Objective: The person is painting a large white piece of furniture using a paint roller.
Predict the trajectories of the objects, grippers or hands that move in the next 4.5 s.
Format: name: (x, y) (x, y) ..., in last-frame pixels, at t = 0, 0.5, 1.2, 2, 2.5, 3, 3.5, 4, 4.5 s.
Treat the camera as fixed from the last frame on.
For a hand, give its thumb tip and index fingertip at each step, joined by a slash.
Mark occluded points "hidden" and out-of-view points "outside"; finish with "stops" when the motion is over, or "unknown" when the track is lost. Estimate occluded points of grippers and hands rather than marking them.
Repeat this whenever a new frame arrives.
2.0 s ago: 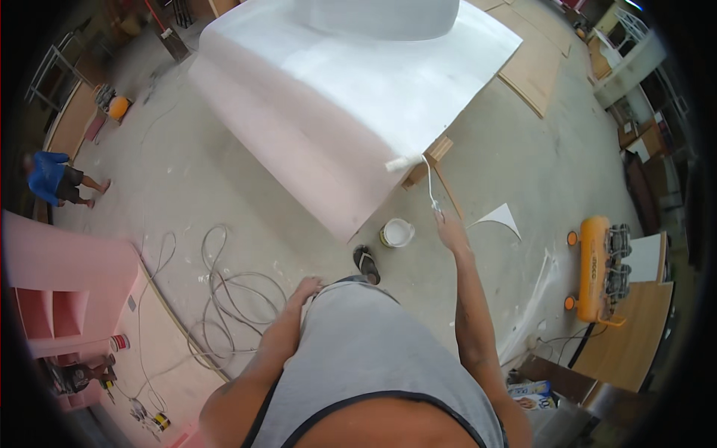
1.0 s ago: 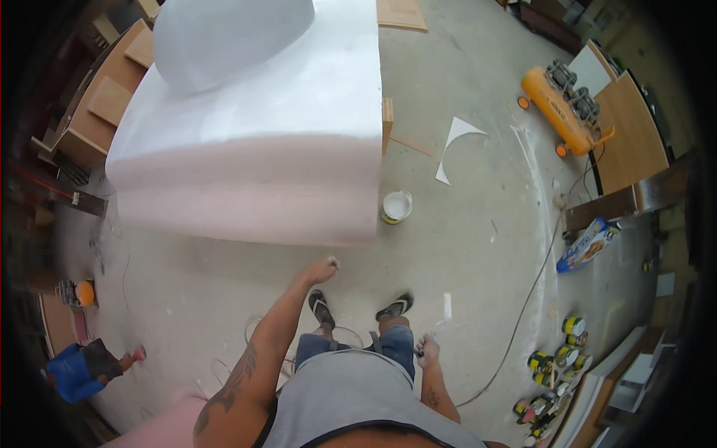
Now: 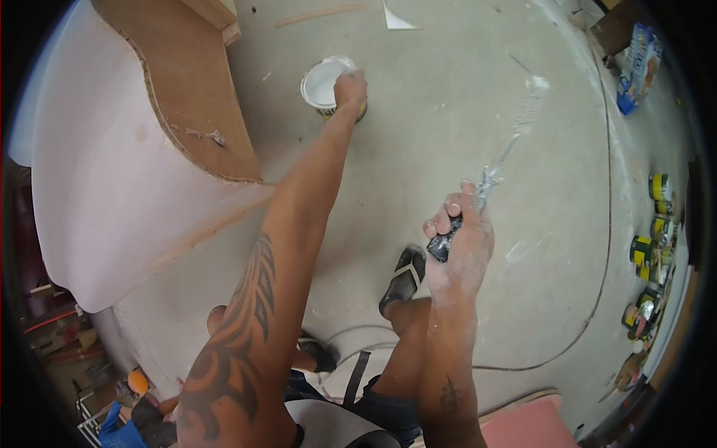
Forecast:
small paint roller: (504, 155) (528, 255) (528, 196) (393, 190) (285, 278) (263, 257) (268, 246) stops
yellow can of white paint: (330, 87) (347, 130) (308, 235) (244, 266) (268, 230) stops
left hand: (355, 71)/(351, 78) (346, 85)/(349, 93) (328, 181)/(327, 184) (280, 276)/(281, 272) (257, 261)/(257, 252) (263, 251)/(253, 240) (275, 255)/(263, 250) stops
right hand: (459, 186)/(453, 192) (490, 268)/(481, 250) (498, 250)/(483, 215) (365, 318)/(369, 283) (313, 322)/(321, 309) (276, 282)/(284, 270) (291, 269)/(289, 254) (298, 266)/(294, 249) (297, 267)/(291, 250)

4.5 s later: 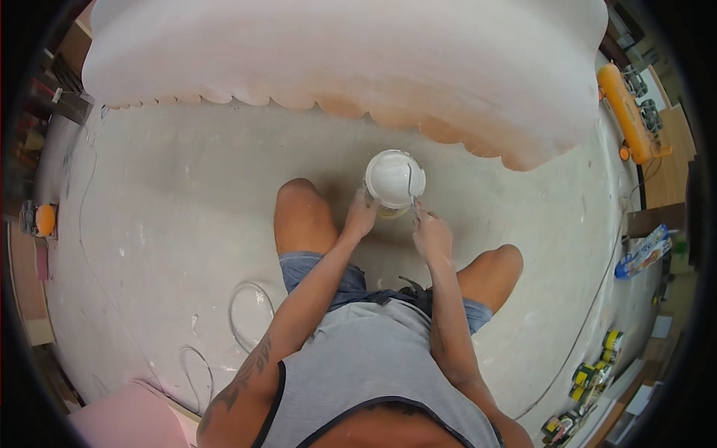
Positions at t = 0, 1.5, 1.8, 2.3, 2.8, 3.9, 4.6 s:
right hand: (418, 220)/(418, 204) (420, 224)/(421, 207) (421, 229)/(421, 212) (422, 223)/(421, 207) (424, 230)/(424, 214) (420, 225)/(420, 209) (423, 238)/(425, 224)

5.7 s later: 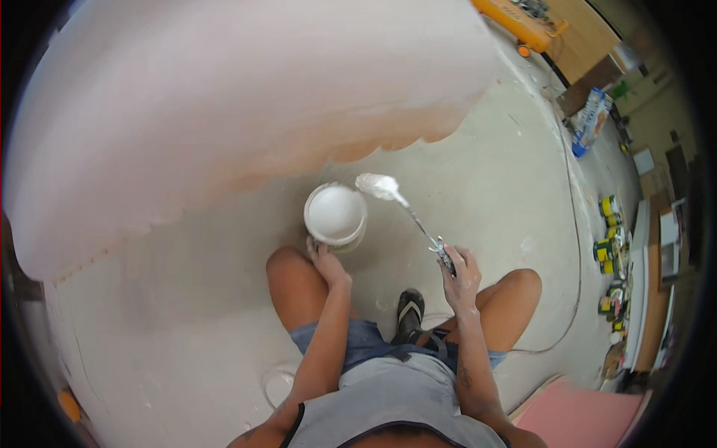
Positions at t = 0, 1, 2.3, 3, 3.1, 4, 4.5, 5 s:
small paint roller: (417, 221) (483, 119) (492, 54) (451, 45) (466, 103) (456, 112) outside (460, 143)
left hand: (324, 241)/(312, 234) (250, 39)/(242, 19) (242, 43)/(240, 21) (241, 44)/(240, 21) (245, 41)/(244, 18) (249, 41)/(249, 18) (246, 42)/(245, 21) (242, 41)/(243, 19)
right hand: (443, 260)/(446, 243) (482, 188)/(487, 160) (501, 114)/(500, 89) (459, 114)/(460, 87) (464, 177)/(472, 144) (456, 198)/(469, 156) (433, 45)/(437, 22) (464, 215)/(473, 187)

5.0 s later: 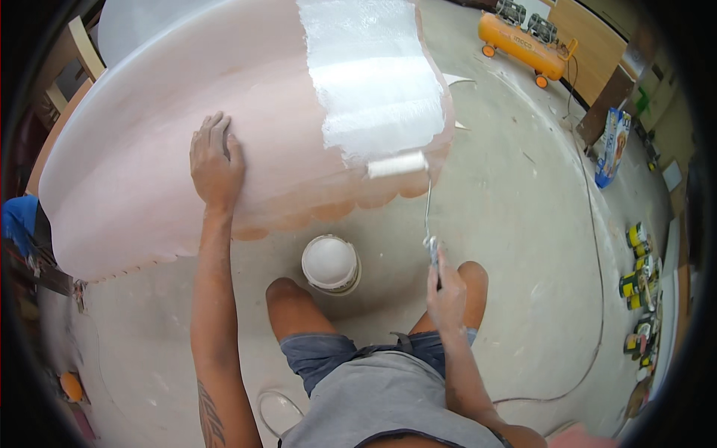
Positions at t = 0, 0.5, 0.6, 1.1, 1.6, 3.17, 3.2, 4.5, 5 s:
small paint roller: (428, 202) (431, 217) (438, 187) (441, 231) (446, 182) (442, 163) (442, 147) outside outside
right hand: (431, 270)/(440, 244) (423, 261)/(427, 260) (427, 239)/(432, 239) (435, 269)/(440, 271) (433, 228)/(439, 231) (432, 216)/(439, 219) (433, 205)/(441, 208) (439, 34)/(440, 44) (432, 16)/(434, 23)

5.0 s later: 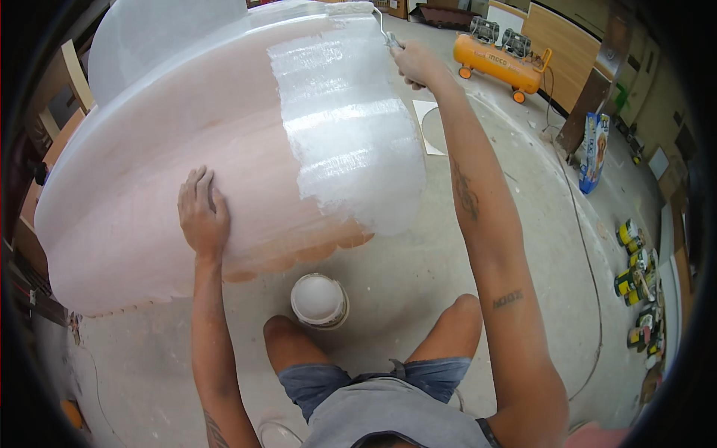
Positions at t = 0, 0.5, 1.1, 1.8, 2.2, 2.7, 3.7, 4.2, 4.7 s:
small paint roller: (381, 25) (427, 143) (381, 25) (425, 157) (418, 234) (416, 156) (391, 207) (389, 271) (381, 224)
right hand: (395, 55)/(398, 62) (443, 192)/(442, 179) (392, 56)/(394, 62) (434, 220)/(438, 202) (418, 283)/(424, 267) (422, 218)/(428, 201) (384, 265)/(391, 248) (386, 311)/(392, 299) (371, 276)/(376, 268)

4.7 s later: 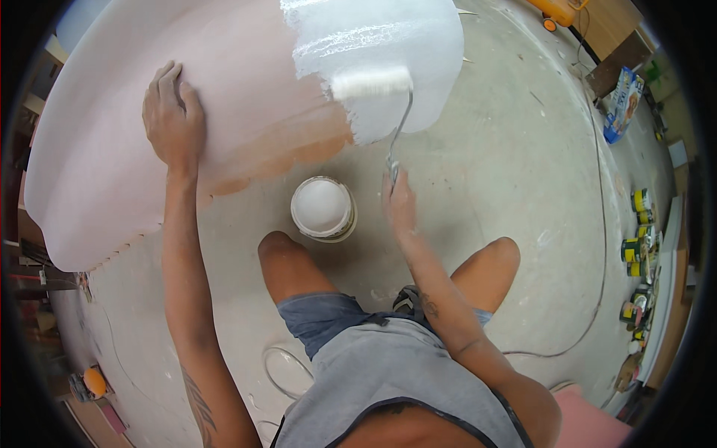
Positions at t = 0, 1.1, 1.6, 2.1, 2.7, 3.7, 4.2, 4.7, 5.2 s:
small paint roller: (401, 121) outside outside outside (365, 34) (388, 128) (382, 153) (382, 160) (384, 177)
right hand: (386, 182)/(393, 172) (363, 13)/(383, 28) outside outside (389, 130)/(397, 74) (382, 219)/(395, 183) (374, 220)/(385, 194) (374, 216)/(384, 193) (379, 234)/(388, 213)

